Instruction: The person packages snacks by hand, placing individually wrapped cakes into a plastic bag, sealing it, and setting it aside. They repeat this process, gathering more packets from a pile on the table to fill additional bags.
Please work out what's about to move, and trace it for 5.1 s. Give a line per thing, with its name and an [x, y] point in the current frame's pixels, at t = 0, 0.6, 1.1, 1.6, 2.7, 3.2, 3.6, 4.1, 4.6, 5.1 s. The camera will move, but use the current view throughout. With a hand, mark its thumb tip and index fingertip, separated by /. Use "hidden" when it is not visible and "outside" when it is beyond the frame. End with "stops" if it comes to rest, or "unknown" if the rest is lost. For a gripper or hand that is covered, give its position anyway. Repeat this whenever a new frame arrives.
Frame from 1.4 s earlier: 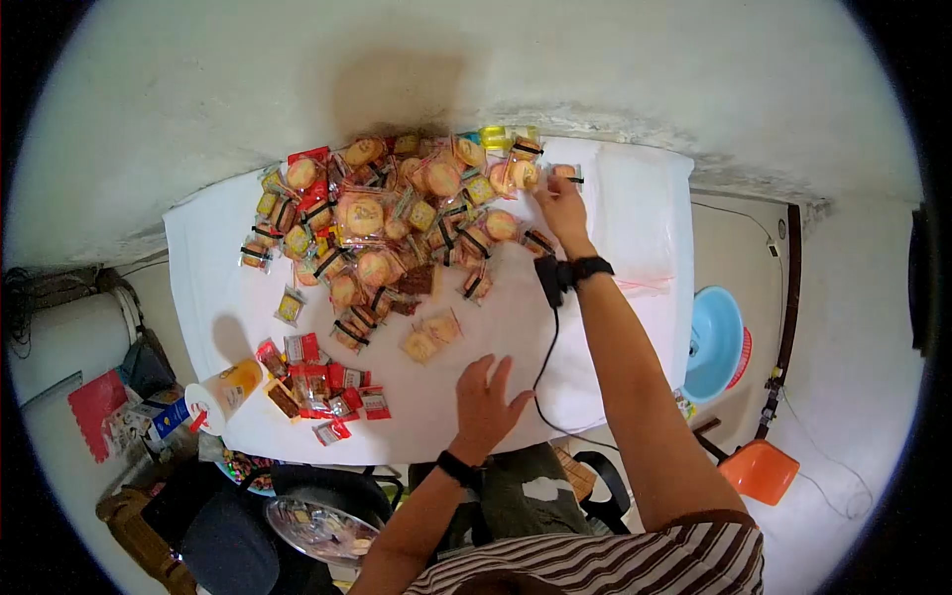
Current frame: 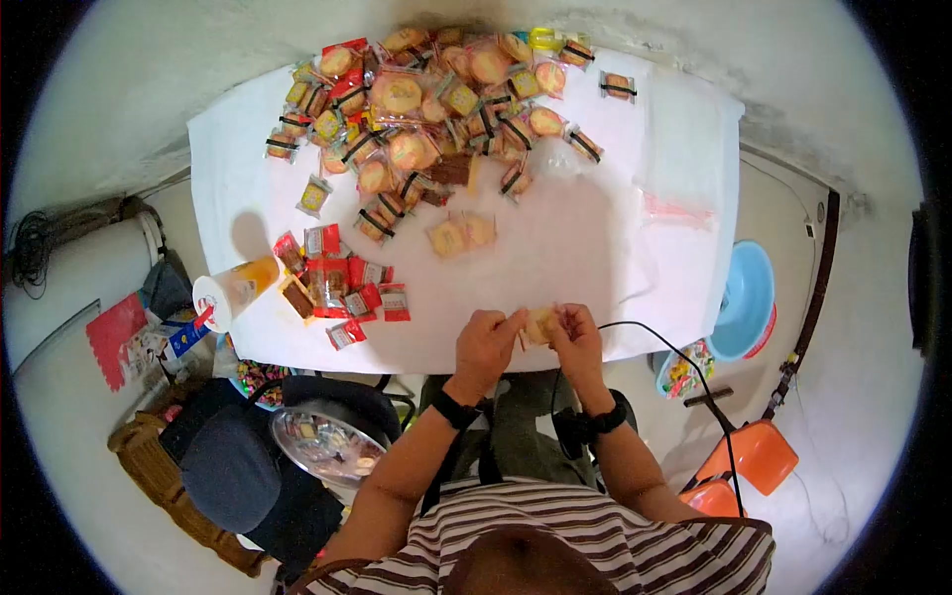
round cake in clear wrapper: [538, 324] [518, 286] [503, 249] stops
clear plastic bag: [555, 162] [555, 162] [555, 162] [555, 162] [606, 190] [666, 134] [665, 123] [661, 270] [604, 344] [677, 427]
left hand: [513, 324]/[522, 308] [524, 337]/[534, 321] [513, 338]/[523, 320] [511, 307]/[513, 297] [520, 321]/[519, 314] [530, 336]/[527, 332] [464, 351]/[462, 334] [659, 264]/[641, 222] [560, 319]/[570, 244] [545, 577]/outside
right hand: [547, 319]/[551, 310] [525, 299]/[520, 283] [502, 243]/[498, 234] [512, 276]/[498, 256] [601, 191]/[600, 176] [652, 165]/[690, 138] [676, 153]/[685, 146] [693, 307]/[686, 299] [658, 408]/[642, 406] [751, 464]/[800, 371]

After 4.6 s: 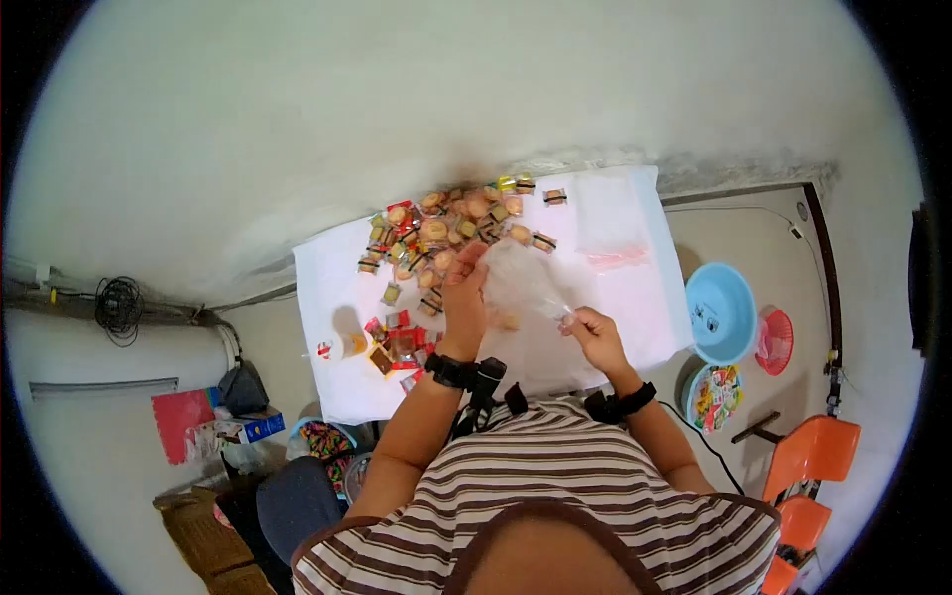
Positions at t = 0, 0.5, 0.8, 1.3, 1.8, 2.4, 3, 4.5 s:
clear plastic bag: [522, 289] [500, 254] [520, 236] [500, 251] [514, 262] [568, 305] [584, 314] [593, 316]
left hand: [484, 261]/[481, 241] [466, 273]/[464, 228] [449, 256]/[429, 218] [420, 233]/[436, 246] [447, 233]/[461, 239] [523, 273]/[531, 278] [551, 299]/[549, 309] [598, 331]/[600, 305]
right hand: [567, 317]/[562, 322] [525, 254]/[527, 230] [548, 216]/[549, 218] [596, 244]/[607, 232] [593, 273]/[584, 268] [626, 295]/[623, 298] [623, 307]/[624, 311] [609, 326]/[614, 305]

